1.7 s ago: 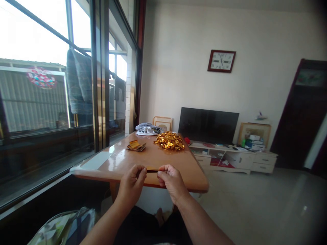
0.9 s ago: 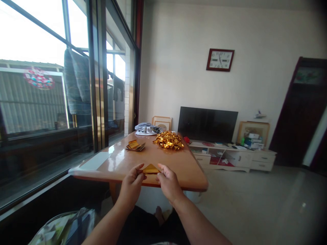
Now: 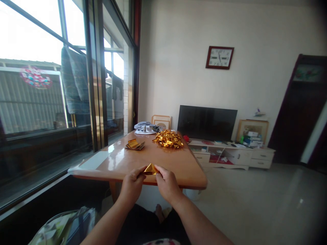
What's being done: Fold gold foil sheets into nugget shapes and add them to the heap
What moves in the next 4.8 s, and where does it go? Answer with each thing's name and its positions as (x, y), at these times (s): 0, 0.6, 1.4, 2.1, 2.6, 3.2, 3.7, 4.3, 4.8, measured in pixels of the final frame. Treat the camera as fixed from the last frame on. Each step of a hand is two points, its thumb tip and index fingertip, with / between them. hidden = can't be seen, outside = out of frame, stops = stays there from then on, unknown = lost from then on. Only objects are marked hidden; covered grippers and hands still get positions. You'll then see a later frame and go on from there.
folded gold foil nugget: (150, 169) (151, 170) (151, 173) (146, 178) (146, 181) (148, 183) (149, 183) (148, 172) (148, 171)
left hand: (145, 174)/(148, 166) (145, 174)/(147, 166) (146, 170)/(147, 166) (143, 174)/(146, 180) (144, 173)/(144, 181) (145, 174)/(145, 181) (147, 173)/(148, 182) (143, 167)/(145, 166) (143, 167)/(144, 165)
right hand: (158, 174)/(152, 165) (158, 175)/(152, 167) (157, 175)/(154, 182) (153, 186)/(148, 177) (153, 191)/(152, 189) (155, 191)/(152, 191) (158, 189)/(154, 190) (157, 175)/(157, 185) (155, 175)/(154, 180)

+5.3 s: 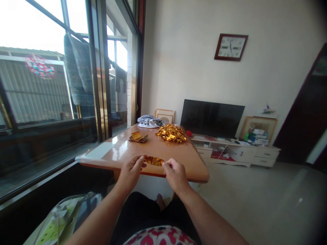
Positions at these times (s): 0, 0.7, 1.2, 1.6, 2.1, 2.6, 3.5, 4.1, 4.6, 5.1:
left hand: (146, 158)/(148, 158) (147, 164)/(147, 163) (154, 168)/(151, 158) (155, 169)/(156, 157) (154, 167)/(156, 156) (154, 167)/(155, 157) (154, 166)/(156, 157) (153, 164)/(157, 158) (155, 162)/(157, 156) (153, 162)/(158, 160)
right hand: (164, 163)/(165, 169) (165, 164)/(164, 168) (166, 164)/(162, 164) (161, 167)/(159, 161) (162, 167)/(158, 161) (162, 166)/(157, 163) (164, 166)/(159, 164) (163, 167)/(157, 163) (159, 173)/(158, 156) (162, 166)/(163, 160)

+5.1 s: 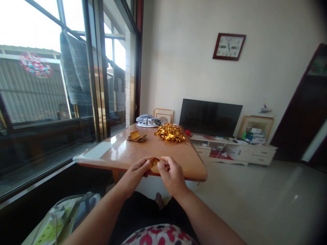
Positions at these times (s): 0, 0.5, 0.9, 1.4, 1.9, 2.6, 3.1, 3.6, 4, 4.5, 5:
folded gold foil nugget: (155, 162) (154, 161) (155, 161) (151, 165) (151, 163) (152, 162) (152, 164) (153, 164) (147, 166) (148, 167) (155, 163)
left hand: (151, 162)/(157, 160) (146, 158)/(150, 158) (151, 163)/(151, 157) (146, 161)/(146, 157) (147, 161)/(145, 160) (145, 164)/(145, 163) (147, 164)/(145, 165) (146, 160)/(149, 161) (141, 158)/(145, 160) (144, 158)/(149, 163) (159, 173)/(161, 163)
right hand: (161, 165)/(161, 160) (165, 160)/(166, 166) (165, 161)/(165, 167) (159, 166)/(159, 174) (158, 171)/(156, 172) (159, 169)/(157, 170) (161, 167)/(159, 172) (160, 168)/(159, 175) (158, 167)/(158, 174) (156, 173)/(156, 173) (163, 169)/(162, 170)

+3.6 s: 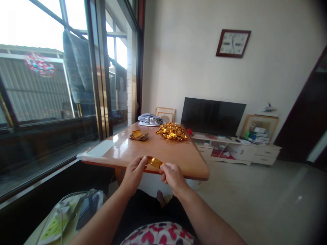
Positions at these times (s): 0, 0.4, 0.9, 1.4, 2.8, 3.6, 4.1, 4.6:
folded gold foil nugget: (155, 163) (149, 164) (150, 165) (157, 161) (157, 158) (159, 161) (156, 165) (155, 171)
left hand: (147, 159)/(150, 160) (143, 156)/(146, 159) (145, 157)/(151, 161) (161, 171)/(163, 162) (161, 168)/(160, 157) (162, 172)/(164, 161) (155, 174)/(160, 171) (152, 179)/(157, 179)
right hand: (162, 166)/(161, 174) (159, 165)/(159, 172) (158, 171)/(158, 171) (164, 167)/(163, 168) (164, 170)/(160, 168) (162, 172)/(163, 174) (170, 156)/(169, 161) (163, 165)/(167, 173)

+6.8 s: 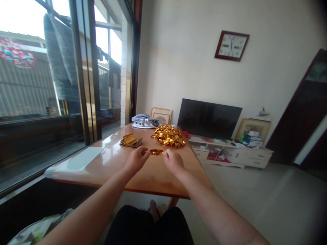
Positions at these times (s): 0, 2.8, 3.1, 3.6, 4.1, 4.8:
folded gold foil nugget: (156, 152) (172, 128) (171, 129) hidden hidden hidden
left hand: (149, 153)/(148, 152) (131, 135)/(130, 137) stops
right hand: (166, 154)/(165, 157) (172, 130)/(173, 133) (171, 131)/(171, 135) (166, 142)/(168, 147) (162, 153)/(165, 158) (163, 153)/(166, 159)

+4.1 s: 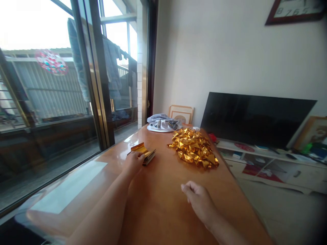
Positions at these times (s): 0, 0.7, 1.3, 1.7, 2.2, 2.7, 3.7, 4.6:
gold foil sheet with white back: hidden (141, 151) (145, 146) (164, 154) (177, 179) (181, 182) stops
right hand: (183, 185)/(188, 196) (184, 185)/(190, 195) (186, 183)/(191, 194) (191, 177)/(192, 168) (188, 182)/(189, 170) (190, 188)/(189, 180) (192, 196)/(193, 202) (191, 192)/(195, 198)

